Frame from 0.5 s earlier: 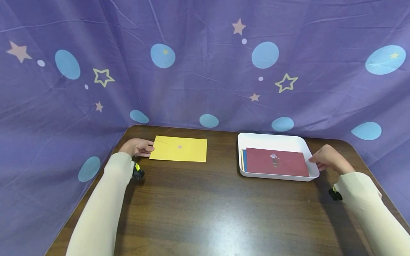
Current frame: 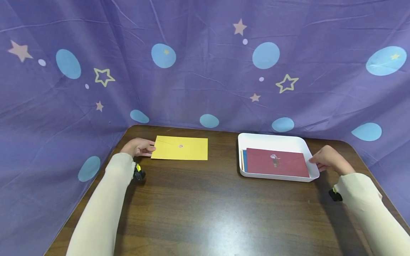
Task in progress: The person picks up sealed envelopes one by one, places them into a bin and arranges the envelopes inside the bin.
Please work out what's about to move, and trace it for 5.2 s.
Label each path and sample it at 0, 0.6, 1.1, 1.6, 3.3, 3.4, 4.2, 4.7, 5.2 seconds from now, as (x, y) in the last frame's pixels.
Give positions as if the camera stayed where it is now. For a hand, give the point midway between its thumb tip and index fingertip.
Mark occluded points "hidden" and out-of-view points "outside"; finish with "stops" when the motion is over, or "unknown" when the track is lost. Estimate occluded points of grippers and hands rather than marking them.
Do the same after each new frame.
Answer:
yellow envelope: (181, 148) (183, 149) (192, 147) (203, 141) (221, 137) (222, 137) (230, 144) (233, 148) (235, 151)
left hand: (151, 147) (153, 147) (161, 141) (172, 136) (188, 132) (189, 132) (200, 136) (205, 138) (207, 141)

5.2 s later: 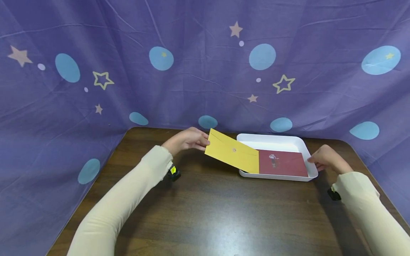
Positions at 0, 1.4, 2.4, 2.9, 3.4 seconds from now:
yellow envelope: (234, 151) (244, 154) (258, 154) (263, 153) (269, 154)
left hand: (205, 142) (215, 147) (230, 147) (236, 148) (240, 149)

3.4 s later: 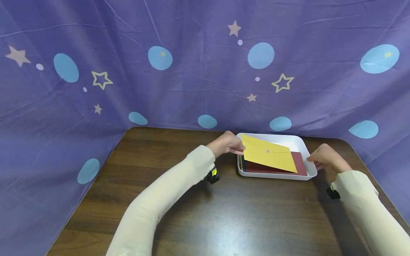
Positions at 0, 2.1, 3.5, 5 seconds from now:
yellow envelope: (268, 154) (272, 156) (274, 159) (274, 160)

